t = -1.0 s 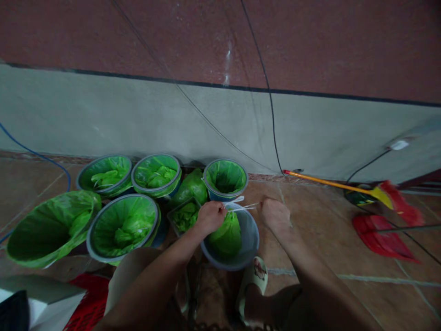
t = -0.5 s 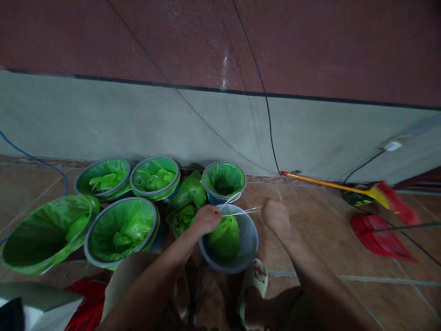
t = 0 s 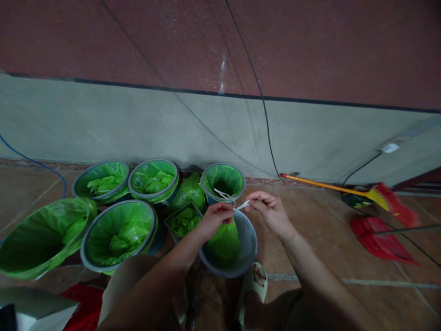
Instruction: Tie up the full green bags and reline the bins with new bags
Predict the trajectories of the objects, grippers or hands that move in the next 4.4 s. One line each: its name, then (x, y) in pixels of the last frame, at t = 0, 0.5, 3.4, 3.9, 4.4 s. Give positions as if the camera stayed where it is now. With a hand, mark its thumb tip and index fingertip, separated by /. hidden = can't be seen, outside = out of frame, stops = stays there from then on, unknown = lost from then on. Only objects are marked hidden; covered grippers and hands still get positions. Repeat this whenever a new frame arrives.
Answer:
tied green drawstring bag: (224, 241) (225, 244) (222, 247) (222, 244) (201, 196)
left hand: (236, 213)/(233, 214) (238, 214)/(237, 221) (234, 228)/(225, 194) (220, 227)/(227, 229) (187, 196)/(181, 177)

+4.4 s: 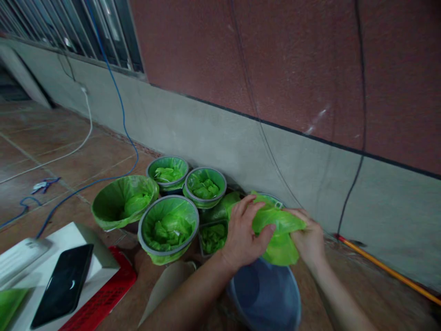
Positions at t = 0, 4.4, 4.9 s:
tied green drawstring bag: (277, 232) (237, 188) (237, 188)

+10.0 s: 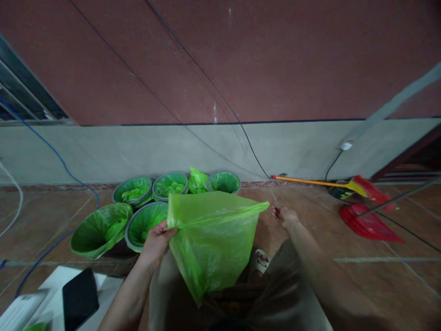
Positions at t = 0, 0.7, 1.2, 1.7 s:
empty green plastic bag: (212, 239) (226, 241) (232, 241) (230, 216)
left hand: (183, 229)/(183, 222) (226, 215)/(224, 218) (227, 221)/(225, 223) (180, 209)/(182, 209)
right hand: (274, 197)/(276, 204) (224, 223)/(220, 217) (231, 219)/(230, 222) (274, 200)/(271, 199)

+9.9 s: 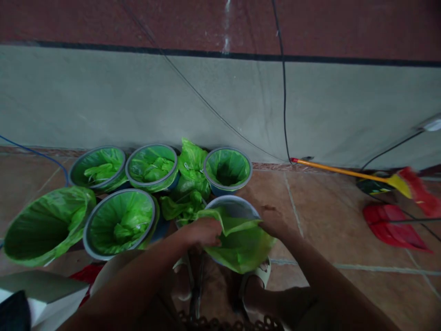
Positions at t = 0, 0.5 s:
left hand: (220, 240)/(219, 237) (220, 220)/(221, 202)
right hand: (260, 223)/(257, 215) (240, 217)/(239, 221)

